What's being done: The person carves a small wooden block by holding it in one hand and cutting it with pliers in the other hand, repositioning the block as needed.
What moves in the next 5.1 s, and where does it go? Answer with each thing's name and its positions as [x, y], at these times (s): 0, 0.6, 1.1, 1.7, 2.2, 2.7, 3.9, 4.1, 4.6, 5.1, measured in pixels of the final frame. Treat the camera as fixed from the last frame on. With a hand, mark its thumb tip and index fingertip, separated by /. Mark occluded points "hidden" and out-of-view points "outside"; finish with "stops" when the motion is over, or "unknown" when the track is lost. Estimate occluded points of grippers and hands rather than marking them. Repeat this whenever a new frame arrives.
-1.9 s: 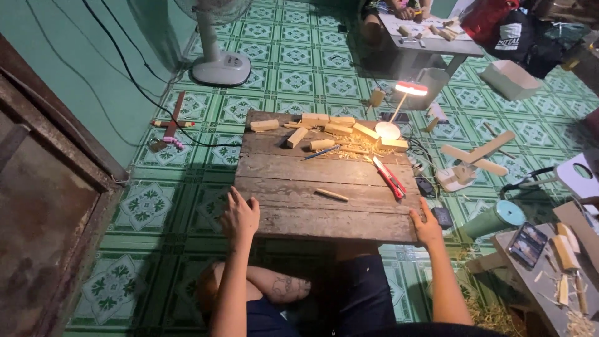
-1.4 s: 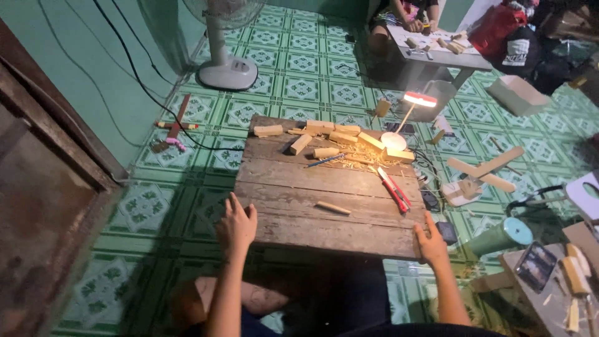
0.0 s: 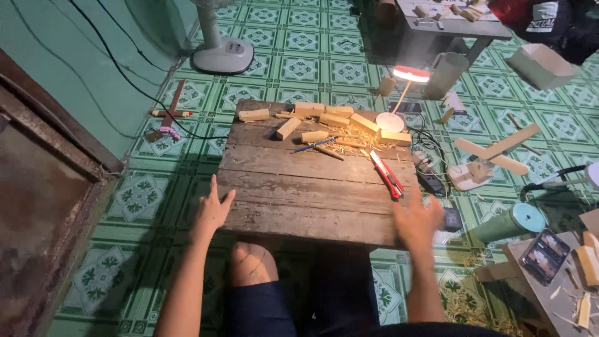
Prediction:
red utility knife: [387, 175] [387, 175] [387, 175] [387, 175] [376, 167] [355, 146] [334, 143] stops
thin wooden stick: [328, 153] [328, 153] [328, 153] [328, 153] [334, 152] [310, 161] [315, 147] stops
left hand: [233, 190]/[212, 179] [233, 195]/[210, 177] [232, 200]/[212, 179] [244, 176]/[233, 162] [333, 156]/[341, 146] [316, 159]/[318, 157] [329, 145]/[325, 149] [328, 147]/[326, 150] [330, 146]/[320, 153] [327, 149]/[321, 149]
right hand: [392, 202]/[413, 185] [415, 228]/[431, 212] [419, 238]/[432, 240] [407, 213]/[426, 196] [376, 181]/[379, 166] [357, 161]/[358, 147] [333, 151]/[334, 141] [332, 151]/[333, 139] [332, 155]/[335, 142] [333, 158]/[330, 140]

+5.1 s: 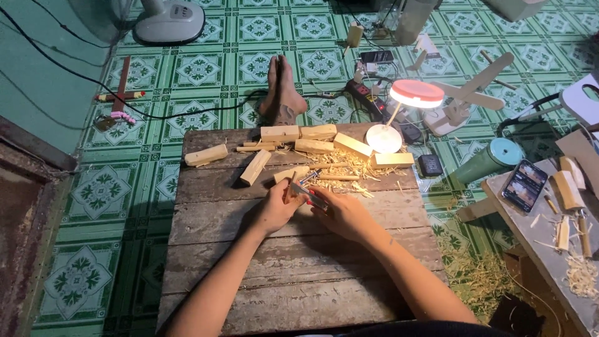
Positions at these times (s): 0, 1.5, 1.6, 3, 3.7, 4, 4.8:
red utility knife: [313, 197] [313, 194] [313, 194] [316, 195] [324, 187] [318, 192] [311, 198]
left hand: [307, 194]/[299, 192] [313, 192]/[303, 195] [312, 192]/[302, 194] [301, 184]/[298, 179] [297, 187]/[296, 177] [299, 184]/[302, 193] [302, 198]/[297, 201]
right hand: [317, 214]/[311, 188] [317, 210]/[306, 180] [316, 210]/[306, 180] [319, 208]/[311, 185] [324, 199]/[319, 172] [319, 204]/[314, 180] [314, 212]/[308, 188]

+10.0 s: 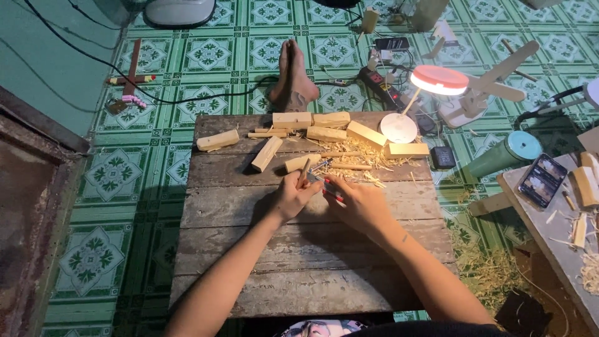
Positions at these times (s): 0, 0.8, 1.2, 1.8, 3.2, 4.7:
right hand: [329, 198]/[326, 177] [331, 200]/[326, 177] [332, 200]/[326, 177] [332, 200]/[325, 175] [333, 200]/[328, 175] [337, 187]/[336, 163]

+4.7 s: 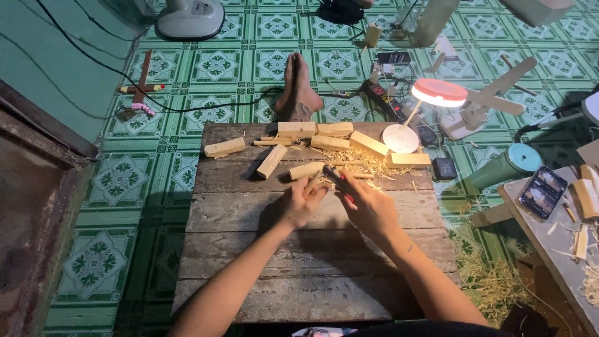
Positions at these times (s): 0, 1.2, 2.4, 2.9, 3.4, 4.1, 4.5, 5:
red utility knife: [342, 188] [336, 188] [327, 193] [326, 194] [324, 195] [352, 185] [345, 185] [336, 192]
thin wooden stick: [312, 183] [323, 197] [313, 205] [313, 205] [313, 205] [325, 194] [313, 187] [311, 181]
left hand: [326, 186]/[315, 193] [321, 213]/[320, 206] [542, 323]/[553, 324] [331, 296]/[341, 291] unknown
right hand: [339, 193]/[339, 169] [336, 205]/[343, 193] [331, 208]/[334, 197] [330, 209]/[335, 199] [328, 209]/[329, 195] [337, 200]/[341, 175] [338, 195]/[340, 178] [339, 201]/[332, 180]

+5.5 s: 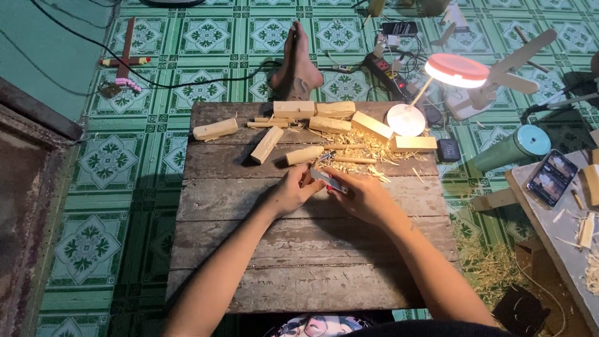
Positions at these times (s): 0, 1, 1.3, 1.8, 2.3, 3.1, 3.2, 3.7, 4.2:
red utility knife: [332, 183] [333, 178] [334, 182] [335, 181] [330, 180] [329, 178] [330, 178] [336, 172] [330, 182]
left hand: [325, 181]/[311, 186] [326, 173]/[312, 184] [325, 173]/[310, 181] [327, 171]/[312, 185] [318, 170]/[309, 171] [326, 174]/[317, 179] [327, 173]/[317, 182] [324, 175]/[308, 188] [328, 180]/[315, 186]
right hand: [334, 194]/[324, 170] [331, 186]/[329, 158] [330, 191]/[325, 163] [329, 188]/[330, 160] [329, 191]/[324, 164] [328, 190]/[322, 165] [328, 190]/[323, 163] [332, 183]/[331, 158] [330, 194]/[323, 171]

